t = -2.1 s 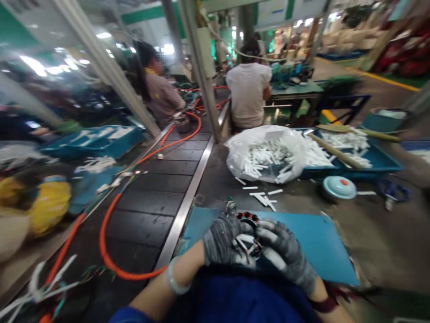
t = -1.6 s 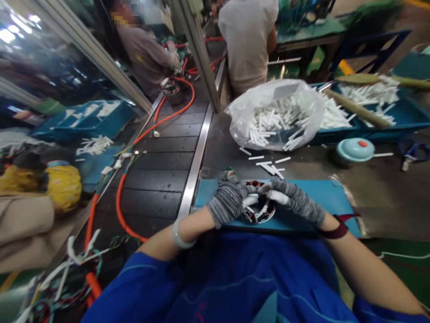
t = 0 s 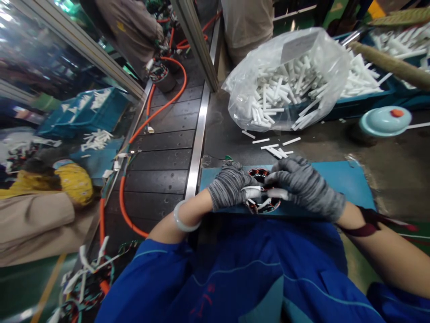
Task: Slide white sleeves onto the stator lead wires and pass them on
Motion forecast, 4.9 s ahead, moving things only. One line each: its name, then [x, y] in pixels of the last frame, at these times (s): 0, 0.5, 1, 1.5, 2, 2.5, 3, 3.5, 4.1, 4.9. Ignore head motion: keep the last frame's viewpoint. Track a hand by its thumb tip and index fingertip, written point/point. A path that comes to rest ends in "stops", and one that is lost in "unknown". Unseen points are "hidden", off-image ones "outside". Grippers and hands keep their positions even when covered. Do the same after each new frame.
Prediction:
copper-wound stator with orange cable: [261, 190] [263, 190] [251, 176] [255, 179] stops
white sleeve: hidden hidden [295, 155] [309, 168] [294, 174] [286, 176] stops
white sleeve: hidden hidden hidden [280, 151] [280, 151] [280, 151] [280, 151] [281, 153] [315, 172] [303, 193]
left hand: [261, 191]/[257, 185] [251, 212]/[257, 178] [247, 198]/[247, 175] [257, 199]/[259, 179] [256, 201]/[260, 181] [259, 200]/[265, 180] [259, 199]/[261, 182] [262, 198]/[262, 182] [258, 200]/[267, 192] [261, 201]/[269, 192]
right hand: [268, 191]/[266, 183] [283, 200]/[281, 191] [295, 170]/[293, 163] [312, 172]/[307, 167] [301, 179]/[295, 172] [283, 178]/[273, 178] [285, 180]/[282, 177] [286, 159]/[284, 166] [312, 179]/[306, 170] [301, 203]/[292, 199]

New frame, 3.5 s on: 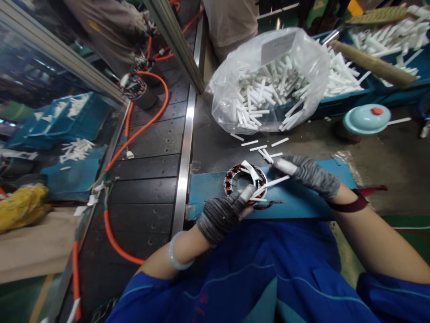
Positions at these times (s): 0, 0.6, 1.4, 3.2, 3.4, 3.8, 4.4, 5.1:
copper-wound stator with orange cable: [245, 184] [248, 187] [248, 184] [246, 187] [231, 187] [159, 195] [5, 211] [5, 211]
white sleeve: [277, 180] [280, 183] [280, 180] [278, 182] [262, 187] [186, 184] [63, 179] [63, 179]
white sleeve: [268, 157] [302, 177] [292, 203] [275, 210] [256, 211] [172, 203] [59, 192] [59, 192]
left hand: [251, 205]/[251, 187] [249, 206]/[257, 197] [251, 208]/[258, 197] [253, 208]/[253, 193] [237, 210]/[245, 194] unknown
right hand: [273, 163]/[272, 170] [300, 182]/[294, 173] [290, 208]/[281, 205] [293, 188]/[292, 187] [292, 193]/[290, 188] [293, 192]/[283, 189] [291, 189]/[284, 186] [289, 190]/[286, 185]

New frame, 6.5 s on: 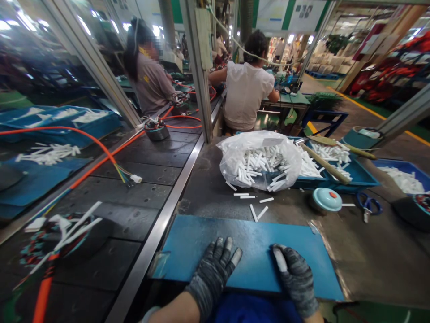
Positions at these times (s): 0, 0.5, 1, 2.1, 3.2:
right hand: [277, 255]/[272, 246] [275, 254]/[273, 247] [278, 212]/[275, 199] unknown

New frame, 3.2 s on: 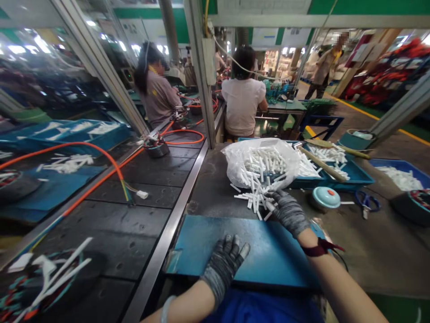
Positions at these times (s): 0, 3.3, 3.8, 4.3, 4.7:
copper-wound stator with orange cable: hidden [167, 201] [223, 228] [233, 231] [234, 232]
left hand: [234, 257]/[247, 246] [176, 210]/[171, 196] [233, 247]/[232, 225] unknown
right hand: [267, 201]/[265, 195] [285, 256]/[274, 244] [270, 230]/[268, 213] [221, 254]/[219, 235] [232, 245]/[229, 240]

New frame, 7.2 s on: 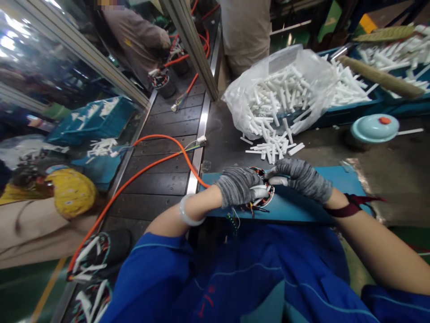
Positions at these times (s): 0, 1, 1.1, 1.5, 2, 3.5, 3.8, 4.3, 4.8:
copper-wound stator with orange cable: [257, 188] [250, 188] [250, 188] [251, 188] [257, 184] [252, 182] stops
white sleeve: [296, 149] [295, 149] [298, 148] [306, 155] [290, 188] [274, 190] [273, 189] [272, 176] [276, 176]
white sleeve: hidden hidden hidden [299, 151] [299, 151] [299, 151] [299, 151] [299, 151] [305, 162]
left hand: [269, 190]/[256, 190] [260, 212]/[250, 179] [251, 213]/[245, 184] [263, 214]/[250, 193] [253, 209]/[260, 197] [244, 205]/[260, 191] [247, 208]/[262, 193] [256, 204]/[260, 191] [254, 205]/[257, 201]
right hand: [271, 180]/[266, 178] [295, 153]/[290, 149] [297, 153]/[293, 151] [298, 159]/[300, 156] [289, 191]/[283, 183] [274, 188]/[273, 199] [277, 190]/[273, 185] [277, 174]/[269, 168] [302, 168]/[301, 163]

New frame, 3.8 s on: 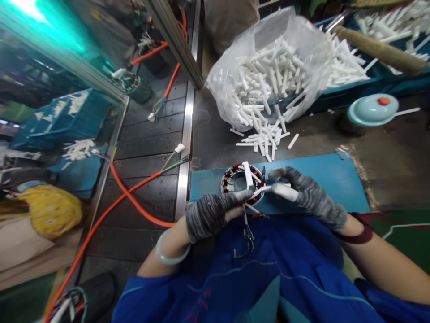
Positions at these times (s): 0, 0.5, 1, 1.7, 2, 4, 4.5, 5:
copper-wound stator with orange cable: [243, 185] [241, 183] [240, 184] [241, 184] [243, 184] [124, 225] [83, 227] [83, 227]
white sleeve: [267, 188] [266, 172] [270, 173] [270, 173] [272, 174] [106, 203] [81, 207] [81, 207]
white sleeve: [293, 141] [293, 141] [300, 154] [269, 201] [267, 204] [131, 199] [104, 215] [104, 215]
left hand: [240, 209]/[256, 191] [250, 204]/[253, 189] [248, 204]/[251, 199] [248, 204]/[251, 198] [248, 204]/[254, 199] [146, 209]/[133, 210] [216, 182]/[211, 168] [226, 178]/[225, 165]
right hand: [272, 187]/[267, 181] [271, 169]/[262, 163] [297, 161]/[296, 154] [271, 204]/[262, 198] [262, 202]/[271, 215] [300, 195]/[283, 193] unknown

